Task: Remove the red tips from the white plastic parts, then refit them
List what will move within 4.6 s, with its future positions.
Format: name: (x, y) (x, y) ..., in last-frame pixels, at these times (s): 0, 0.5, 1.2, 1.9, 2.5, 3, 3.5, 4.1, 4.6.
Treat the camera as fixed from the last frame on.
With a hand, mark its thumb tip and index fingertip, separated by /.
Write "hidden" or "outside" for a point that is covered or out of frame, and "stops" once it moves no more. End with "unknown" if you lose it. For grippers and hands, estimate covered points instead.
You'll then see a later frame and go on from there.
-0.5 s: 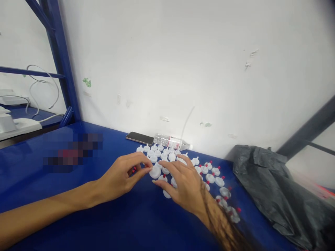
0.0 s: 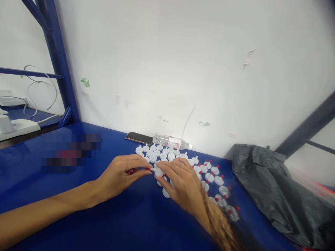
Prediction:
white plastic nozzle cap: (159, 170) (156, 174) (156, 178) (205, 157) (220, 183) (206, 185) stops
white plastic nozzle cap: (158, 165) (158, 165) (158, 165) (158, 165) (158, 165) (158, 165) (158, 165) (158, 170) (155, 174)
small red tip: hidden (150, 170) (179, 159) (200, 151) (215, 175) hidden hidden hidden hidden
left hand: (149, 172)/(152, 168) (149, 172)/(150, 172) (149, 174)/(142, 185) (137, 165)/(135, 166) (137, 167)/(136, 170) (140, 167)/(141, 171) (143, 167)/(143, 168) (142, 168)/(147, 167) (145, 172)/(151, 171)
right hand: (159, 175)/(155, 165) (156, 177)/(154, 165) (157, 181)/(151, 169) (202, 157)/(201, 153) (215, 179)/(217, 179) (208, 165)/(208, 167) (158, 175)/(154, 164) (155, 174)/(150, 168) (157, 178)/(153, 182)

